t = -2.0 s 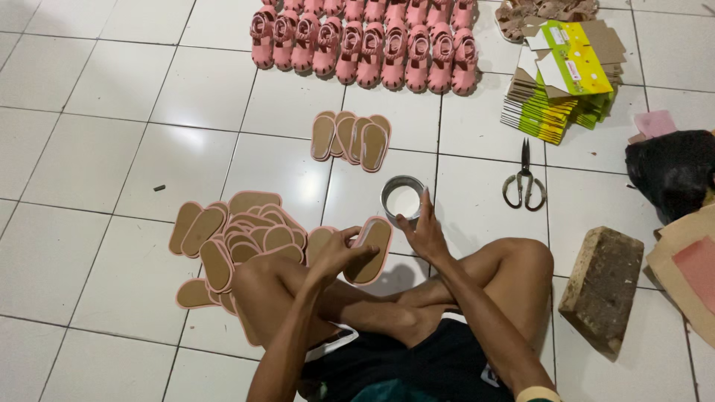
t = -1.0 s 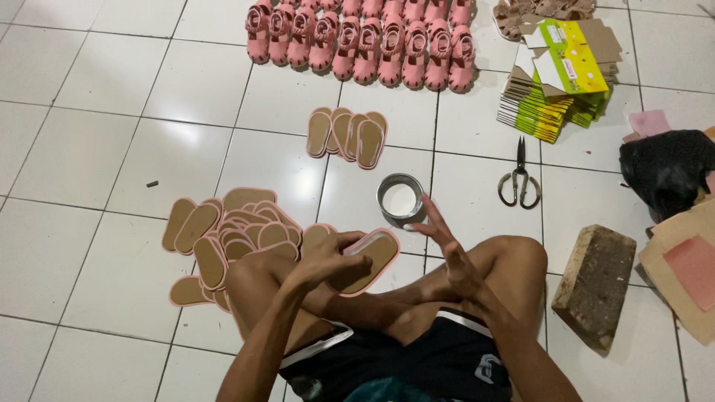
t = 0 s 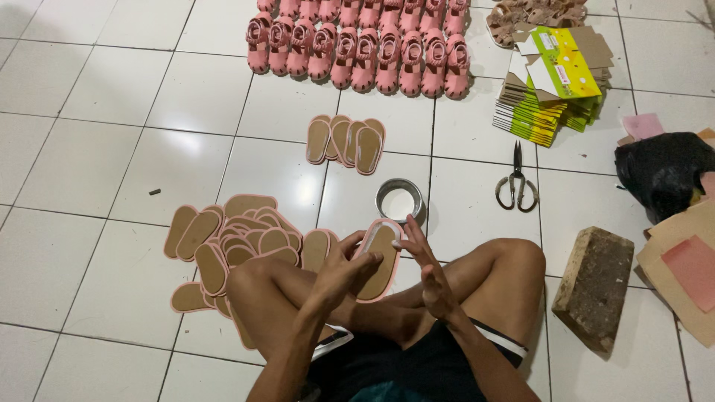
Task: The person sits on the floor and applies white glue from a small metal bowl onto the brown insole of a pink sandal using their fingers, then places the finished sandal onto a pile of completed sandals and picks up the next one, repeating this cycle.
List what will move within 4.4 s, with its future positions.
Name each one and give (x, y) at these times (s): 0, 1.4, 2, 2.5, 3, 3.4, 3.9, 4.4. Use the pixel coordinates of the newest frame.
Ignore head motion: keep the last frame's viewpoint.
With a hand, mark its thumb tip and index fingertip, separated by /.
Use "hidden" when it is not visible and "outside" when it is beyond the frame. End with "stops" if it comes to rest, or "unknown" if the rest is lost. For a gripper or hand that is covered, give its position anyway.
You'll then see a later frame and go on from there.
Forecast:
brown insole with pink rim: (377, 260) (342, 230) (335, 227) (364, 235) (355, 226) (359, 227) (355, 222) (375, 257)
left hand: (378, 255)/(381, 239) (337, 224)/(332, 220) (333, 225)/(331, 217) (362, 231)/(357, 213) (355, 221)/(348, 210) (356, 228)/(346, 207) (351, 229)/(349, 217) (378, 258)/(378, 240)
right hand: (432, 267)/(395, 244) (397, 245)/(402, 216) (392, 228)/(408, 218) (434, 264)/(392, 234) (417, 288)/(385, 252) (409, 274)/(385, 236) (407, 253)/(410, 210) (388, 249)/(403, 200)

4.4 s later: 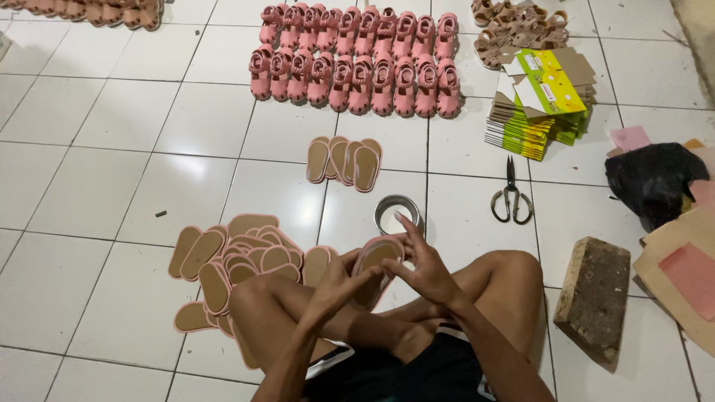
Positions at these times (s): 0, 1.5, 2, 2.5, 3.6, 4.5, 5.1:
brown insole with pink rim: (374, 271) (342, 248) (359, 254) (367, 251) (348, 245) (365, 244) (352, 244)
left hand: (377, 272)/(378, 255) (339, 245)/(341, 244) (356, 255)/(356, 247) (363, 255)/(364, 248) (336, 248)/(337, 241) (364, 251)/(357, 237) (355, 244)/(342, 239)
right hand: (387, 263)/(400, 215) (385, 237)/(399, 219) (424, 246)/(398, 232) (421, 254)/(385, 239) (406, 250)/(393, 230) (410, 267)/(394, 251) (399, 273)/(384, 254)

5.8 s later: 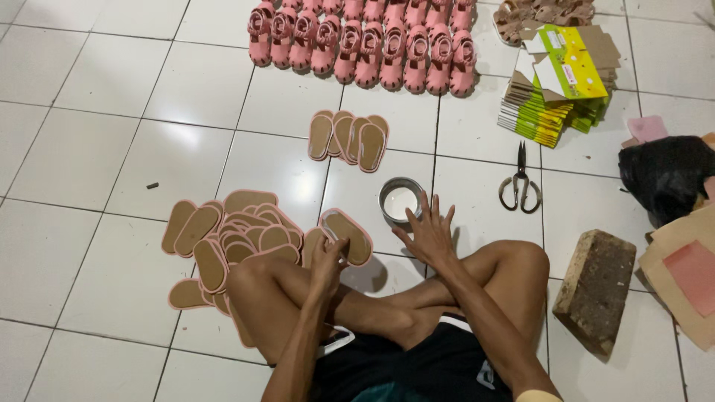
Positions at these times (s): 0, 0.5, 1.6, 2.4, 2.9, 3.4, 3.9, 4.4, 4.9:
brown insole with pink rim: (346, 237) (363, 229) (364, 229) (373, 255) (371, 243) (365, 235) (365, 192) (384, 145) (384, 145)
left hand: (345, 235)/(341, 232) (359, 231)/(359, 218) (367, 235)/(358, 220) (375, 256)/(377, 241) (371, 237)/(372, 229) (361, 229)/(361, 224) (366, 180)/(365, 175) (317, 204)/(322, 221) (379, 236)/(380, 242)
right hand: (388, 225)/(404, 201) (410, 228)/(406, 212) (398, 243)/(418, 212) (398, 250)/(391, 230) (401, 252)/(399, 222) (390, 272)/(386, 239) (413, 268)/(413, 249) (399, 266)/(404, 245) (384, 233)/(388, 215)

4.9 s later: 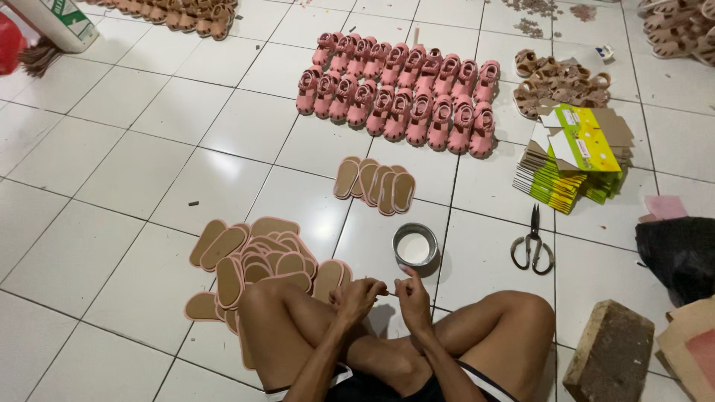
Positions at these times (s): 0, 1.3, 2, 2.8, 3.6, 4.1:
brown insole with pink rim: (327, 280) (327, 280) (330, 277) (335, 277) (377, 293) (382, 296)
left hand: (388, 277)/(389, 283) (392, 275)/(388, 275) (335, 275)/(321, 250) (359, 268)/(353, 263) (378, 288)/(383, 280) (381, 290)/(386, 278)
right hand: (393, 275)/(399, 258) (388, 281)/(407, 247) (391, 277)/(416, 252) (404, 271)/(421, 255) (445, 304)/(413, 270) (423, 325)/(401, 283)

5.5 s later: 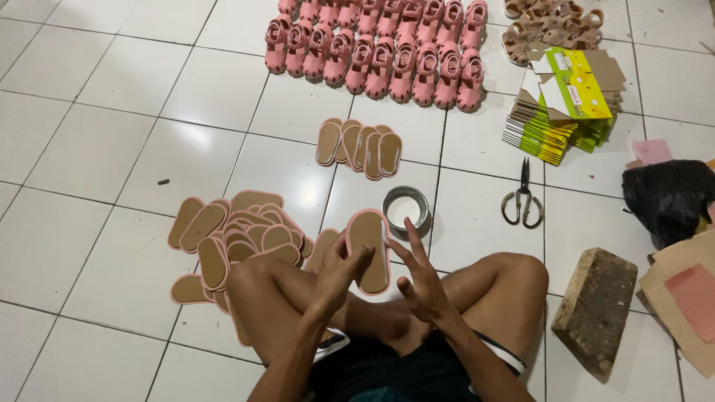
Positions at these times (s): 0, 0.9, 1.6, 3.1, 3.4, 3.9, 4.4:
brown insole with pink rim: (369, 251) (367, 244) (343, 244) (362, 231) (360, 232) (363, 244) (365, 274)
left hand: (370, 246)/(372, 233) (364, 238)/(367, 231) (342, 249)/(340, 238) (367, 232)/(363, 237) (360, 235)/(358, 232) (366, 247)/(362, 238) (370, 266)/(374, 248)
right hand: (402, 279)/(387, 239) (397, 293)/(384, 253) (386, 222)/(403, 204) (420, 283)/(393, 243) (412, 285)/(387, 248) (389, 253)/(415, 217) (393, 260)/(388, 230)

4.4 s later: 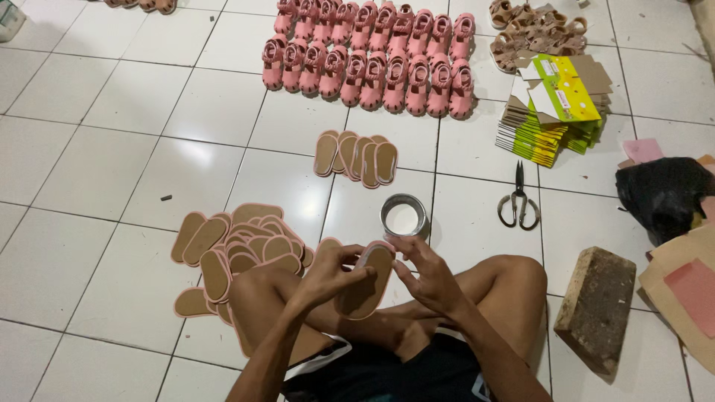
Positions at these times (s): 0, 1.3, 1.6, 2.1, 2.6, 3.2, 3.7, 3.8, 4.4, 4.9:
brown insole with pink rim: (365, 280) (346, 261) (348, 264) (367, 266) (372, 265) (371, 257) (360, 242) (356, 241) (353, 237) (350, 236)
left hand: (370, 272)/(374, 255) (347, 260)/(340, 239) (348, 263)/(344, 244) (365, 263)/(369, 247) (372, 261)/(377, 246) (373, 254)/(376, 241) (358, 235)/(353, 231) (355, 235)/(348, 231) (350, 230)/(341, 226) (346, 230)/(331, 217)
right hand: (392, 265)/(386, 236) (389, 229)/(404, 211) (387, 232)/(403, 214) (424, 251)/(404, 233) (418, 280)/(389, 252) (411, 280)/(387, 247) (397, 301)/(379, 264) (399, 299)/(382, 262) (391, 290)/(387, 251) (381, 286)/(381, 249)

